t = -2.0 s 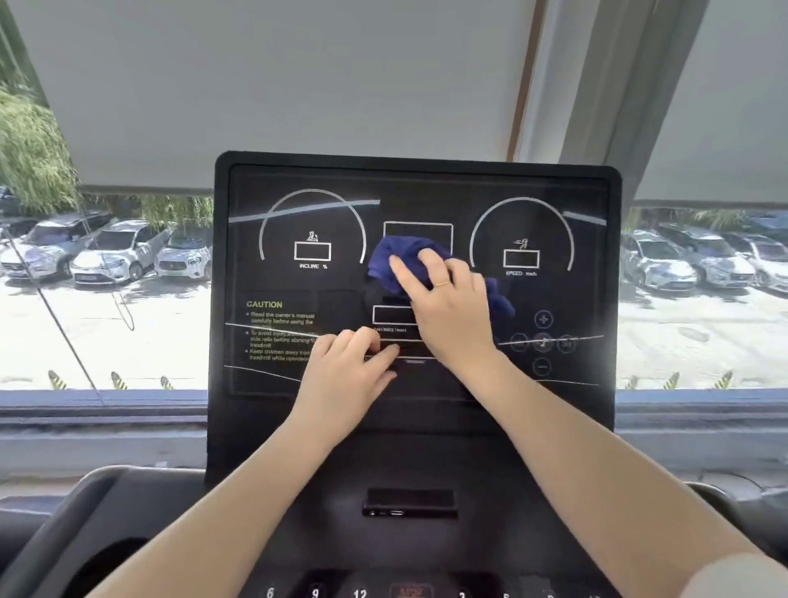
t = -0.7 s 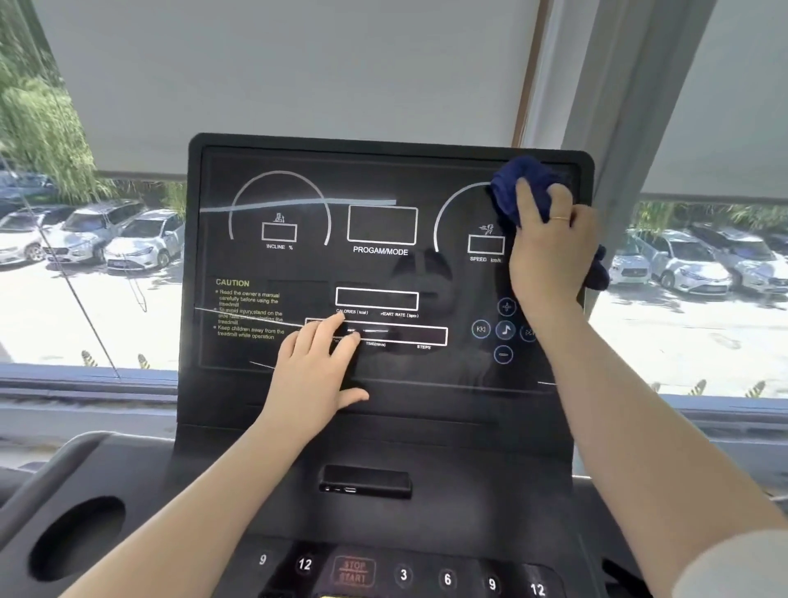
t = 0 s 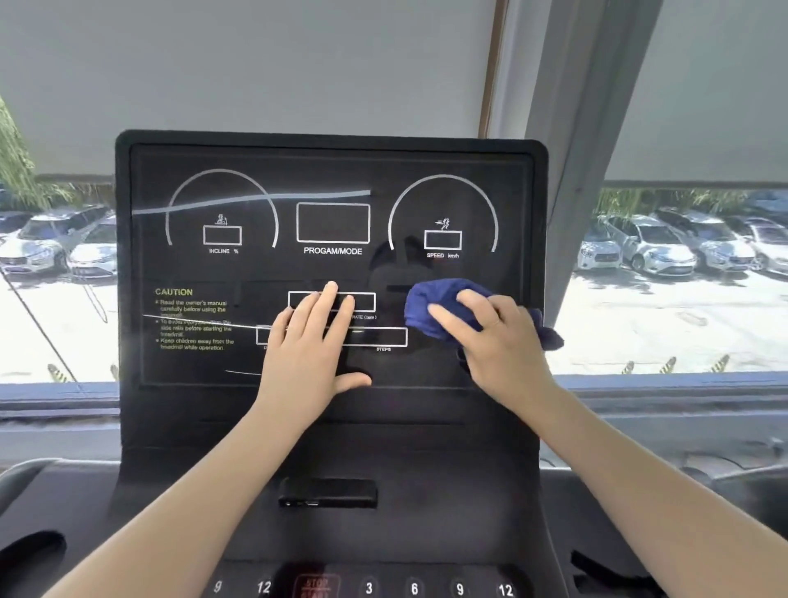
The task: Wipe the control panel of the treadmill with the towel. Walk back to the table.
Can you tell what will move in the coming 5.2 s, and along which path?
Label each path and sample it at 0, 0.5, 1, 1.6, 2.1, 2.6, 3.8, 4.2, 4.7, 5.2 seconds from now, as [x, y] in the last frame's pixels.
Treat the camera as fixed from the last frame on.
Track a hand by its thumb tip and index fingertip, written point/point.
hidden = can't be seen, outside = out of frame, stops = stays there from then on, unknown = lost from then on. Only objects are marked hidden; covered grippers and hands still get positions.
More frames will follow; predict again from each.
small dark blue towel: [453, 308] [381, 362] [446, 340] [398, 370] [210, 386] [201, 423] [397, 447] [474, 477] outside hidden
left hand: [362, 389]/[341, 304] [349, 396]/[337, 305] [287, 449]/[229, 351] [280, 445]/[218, 355] [183, 462]/[131, 388] [180, 455]/[128, 386] [275, 456]/[189, 432] [242, 465]/[186, 440] unknown
right hand: [471, 331]/[439, 302] [395, 391]/[367, 357] [422, 381]/[437, 337] [413, 402]/[391, 359] [215, 413]/[199, 375] [203, 447]/[180, 430] [415, 471]/[376, 449] [472, 481]/[455, 444] unknown

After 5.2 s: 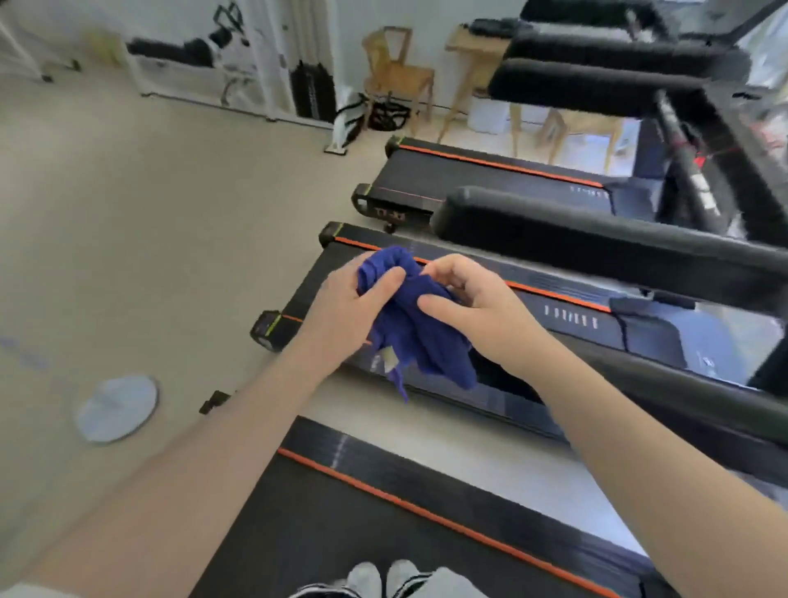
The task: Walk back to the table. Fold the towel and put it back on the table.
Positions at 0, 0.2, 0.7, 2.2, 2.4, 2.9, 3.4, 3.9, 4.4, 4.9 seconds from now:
small dark blue towel: [412, 318] [285, 314] [109, 214] [237, 61] [267, 63] [339, 30] [390, 19] [435, 20] [472, 33] [498, 45]
left hand: [398, 271]/[407, 276] [263, 275]/[269, 286] [64, 197]/[73, 195] [225, 56]/[226, 57] [256, 34]/[256, 45] [342, 24]/[346, 23] [392, 16]/[390, 15] [434, 16]/[434, 16] [470, 28]/[470, 29] [493, 39]/[493, 41]
right hand: [417, 299]/[414, 282] [296, 289]/[284, 281] [145, 188]/[136, 186] [255, 62]/[252, 60] [277, 48]/[274, 44] [346, 23]/[344, 20] [397, 13]/[395, 12] [441, 14]/[443, 15] [485, 33]/[484, 28] [513, 41]/[513, 42]

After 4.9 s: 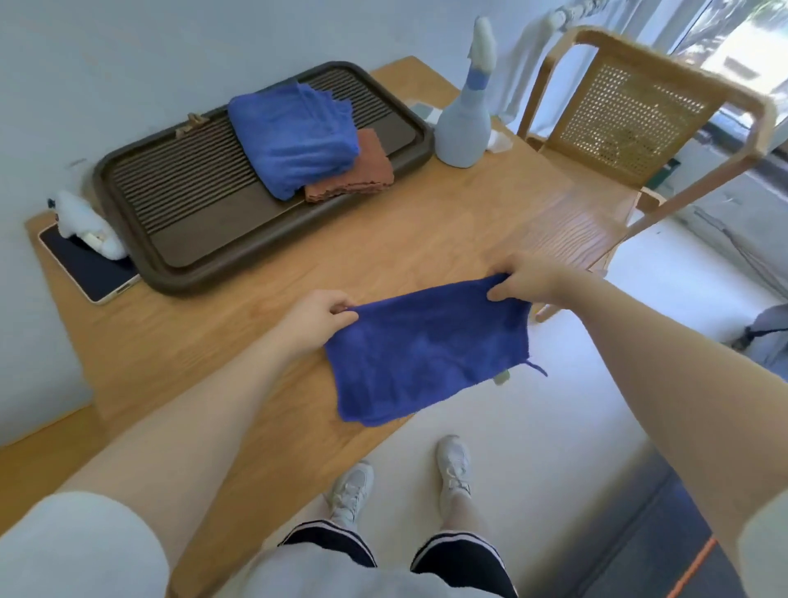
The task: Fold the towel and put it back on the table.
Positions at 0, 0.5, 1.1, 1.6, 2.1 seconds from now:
small dark blue towel: [428, 345] [423, 305] [390, 334] [386, 340] [419, 341]
left hand: [355, 313]/[362, 315] [408, 333]/[372, 295] [332, 320]/[319, 311] [408, 414]/[394, 381] [384, 329]/[366, 307]
right hand: [495, 294]/[495, 296] [482, 279]/[502, 272] [391, 362]/[366, 317] [464, 360]/[449, 346] [433, 305]/[428, 286]

